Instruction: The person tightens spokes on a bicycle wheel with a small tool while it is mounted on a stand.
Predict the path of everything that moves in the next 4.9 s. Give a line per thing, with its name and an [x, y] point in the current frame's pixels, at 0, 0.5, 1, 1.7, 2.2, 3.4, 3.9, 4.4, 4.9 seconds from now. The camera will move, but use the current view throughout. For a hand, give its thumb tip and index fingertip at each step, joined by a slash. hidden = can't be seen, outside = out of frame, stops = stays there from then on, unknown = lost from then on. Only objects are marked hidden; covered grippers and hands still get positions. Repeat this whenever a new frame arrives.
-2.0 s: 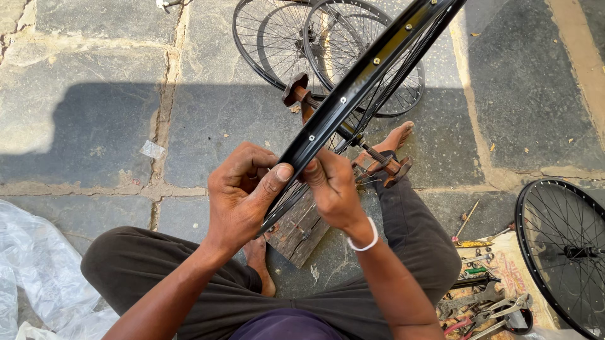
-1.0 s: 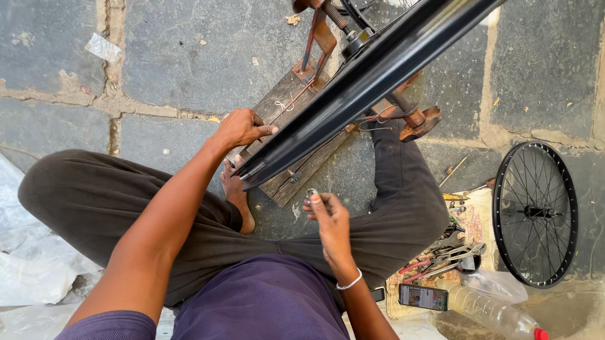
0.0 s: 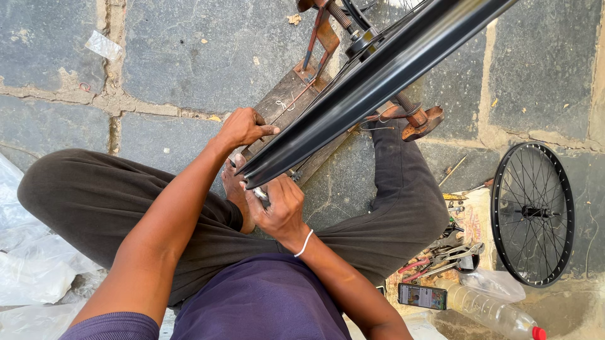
black spoked bicycle wheel: [373, 83] [375, 90] [371, 88] [358, 86] [357, 86] [450, 68] [468, 61] [462, 84] [476, 57]
small metal spoke wrench: [261, 195] [265, 193] [261, 208] [261, 190] [265, 203] hidden hidden hidden hidden
left hand: [279, 132]/[260, 137] [280, 132]/[258, 138] [278, 133]/[255, 138] [270, 128]/[257, 131] [272, 126]/[252, 136] [308, 178]/[307, 146] [331, 186]/[363, 115] [315, 165]/[343, 134] [352, 161]/[341, 120]
right hand: [244, 187]/[258, 185] [253, 179]/[256, 173] [235, 197]/[264, 210] [254, 183]/[261, 174] [251, 197]/[265, 195] [318, 154]/[331, 142] [356, 147]/[385, 121] [355, 136]/[375, 108] [382, 142]/[386, 98]

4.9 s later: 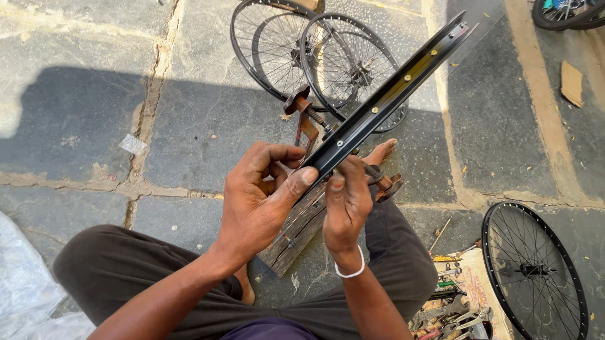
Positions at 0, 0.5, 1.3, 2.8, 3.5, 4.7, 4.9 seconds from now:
black spoked bicycle wheel: [364, 121] [367, 115] [343, 129] [326, 149] [319, 150] [313, 155] [316, 157]
small metal spoke wrench: hidden hidden [345, 152] [254, 239] [271, 245] [257, 250] [285, 220]
left hand: [310, 177]/[302, 158] [302, 175]/[299, 171] [311, 157]/[306, 125] [270, 200]/[254, 207] [263, 203]/[254, 205] [264, 199]/[252, 202] [262, 199]/[255, 196]
right hand: [332, 174]/[332, 151] [306, 185]/[310, 158] [344, 171]/[346, 165] [242, 229]/[249, 224] [249, 236]/[272, 246] [247, 242]/[258, 240] [276, 223]/[279, 222]

